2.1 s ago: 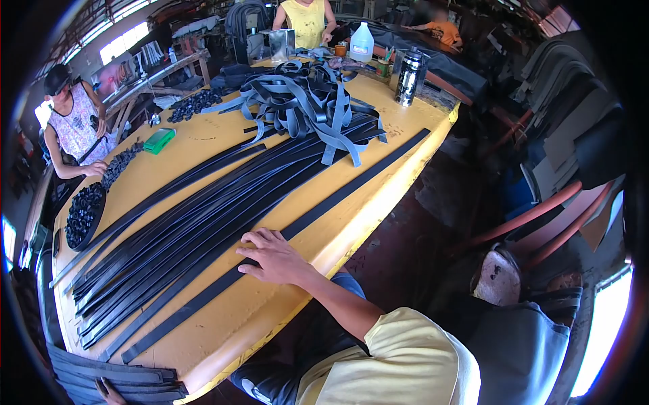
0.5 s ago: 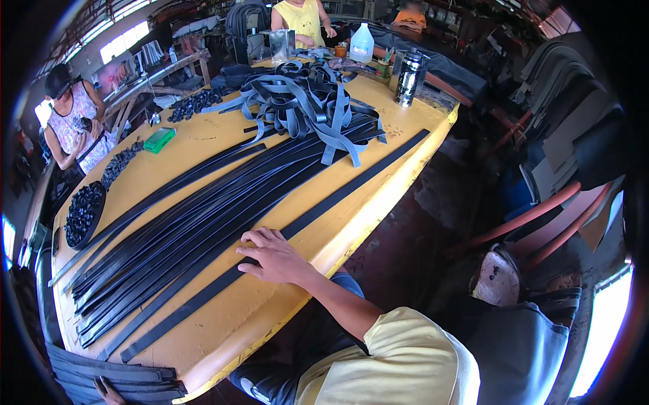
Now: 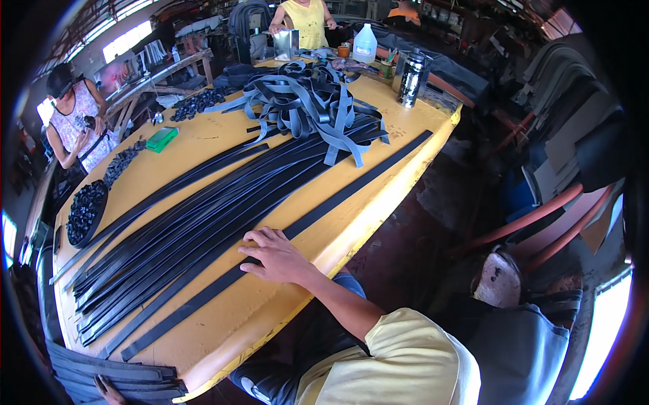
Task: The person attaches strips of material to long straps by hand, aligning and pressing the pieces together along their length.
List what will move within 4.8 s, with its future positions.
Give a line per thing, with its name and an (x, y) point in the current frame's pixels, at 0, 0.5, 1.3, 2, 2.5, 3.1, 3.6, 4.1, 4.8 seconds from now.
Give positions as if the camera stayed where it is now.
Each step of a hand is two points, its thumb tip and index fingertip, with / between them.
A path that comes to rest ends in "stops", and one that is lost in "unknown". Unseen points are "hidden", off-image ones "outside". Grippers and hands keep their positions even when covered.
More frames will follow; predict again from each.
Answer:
left hand: (97, 375)/(94, 371) (97, 378)/(96, 377) (99, 382)/(100, 387) (99, 382)/(100, 386) unknown

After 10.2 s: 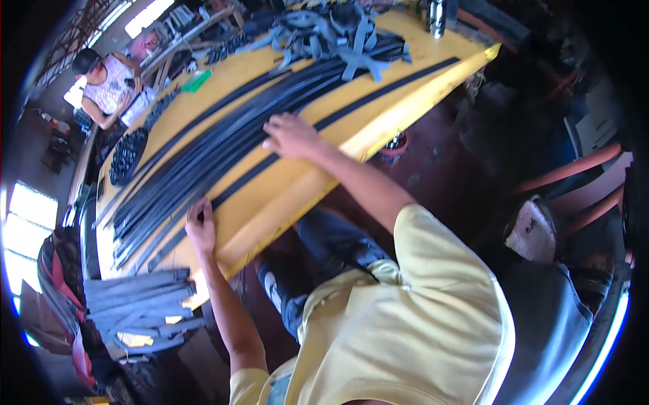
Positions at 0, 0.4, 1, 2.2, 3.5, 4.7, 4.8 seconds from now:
long black strap: hidden hidden (305, 113) (305, 122) (268, 140) (245, 128) (259, 123)
left hand: (205, 203)/(204, 200) (204, 204)/(203, 200) (204, 206)/(205, 204) (176, 217)/(182, 209) (161, 206)/(150, 191) (212, 192)/(191, 175) (214, 195)/(194, 179)
right hand: (266, 145)/(269, 129) (269, 142)/(271, 120) (274, 141)/(279, 129) (263, 151)/(263, 133) (345, 101)/(346, 92) (207, 172)/(200, 167) (209, 176)/(202, 173)

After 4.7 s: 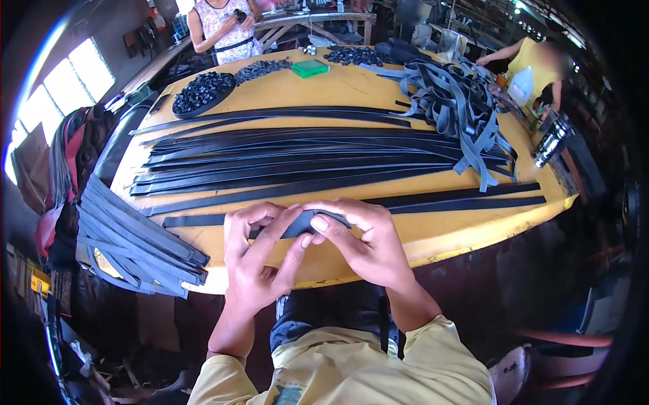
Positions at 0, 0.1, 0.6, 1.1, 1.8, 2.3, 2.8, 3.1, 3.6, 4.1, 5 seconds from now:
long black strap: (385, 202) (399, 204) (425, 203) (427, 204) (422, 200) (427, 200) (421, 202) (423, 201) (428, 202) (419, 200) (349, 214)
left hand: (305, 240)/(295, 211) (304, 243)/(295, 215) (301, 231)/(296, 210) (311, 230)/(306, 212) (300, 227)/(300, 213) (281, 235)/(297, 216) (269, 256)/(292, 248) (284, 271)/(298, 244) (294, 269)/(300, 247) (286, 258)/(301, 249) (294, 281)/(275, 263)
right hand: (317, 222)/(308, 206) (315, 224)/(304, 211) (319, 210)/(302, 212) (316, 209)/(304, 225) (309, 209)/(296, 222) (305, 210)/(290, 215) (303, 242)/(292, 246) (303, 246)/(294, 248) (307, 250)/(303, 256) (309, 248)/(300, 256) (298, 257)/(288, 265)

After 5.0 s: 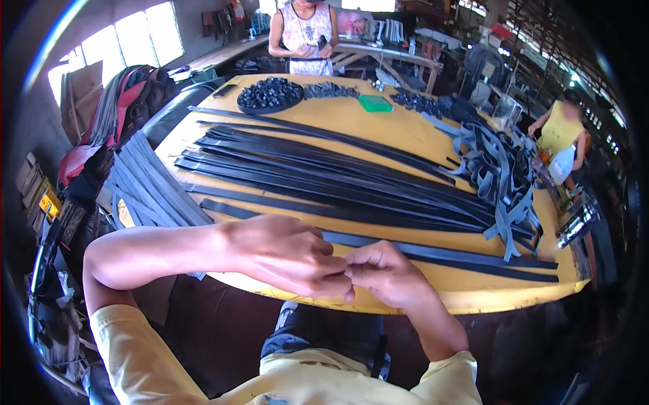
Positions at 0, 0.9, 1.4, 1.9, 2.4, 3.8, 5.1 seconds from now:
long black strap: (398, 248) (356, 236) (354, 239) (354, 239) (351, 237) (423, 248) (424, 249)
left hand: (331, 293)/(320, 273) (295, 262)/(275, 275) (289, 277)/(279, 286) (280, 272)/(287, 280) (279, 261)/(280, 280) (272, 279)/(273, 285) (257, 253)/(249, 262)
right hand: (342, 274)/(329, 278) (311, 265)/(306, 255) (303, 275)/(303, 277) (293, 266)/(307, 277) (292, 260)/(300, 270) (284, 278)/(287, 291) (279, 267)/(288, 273)

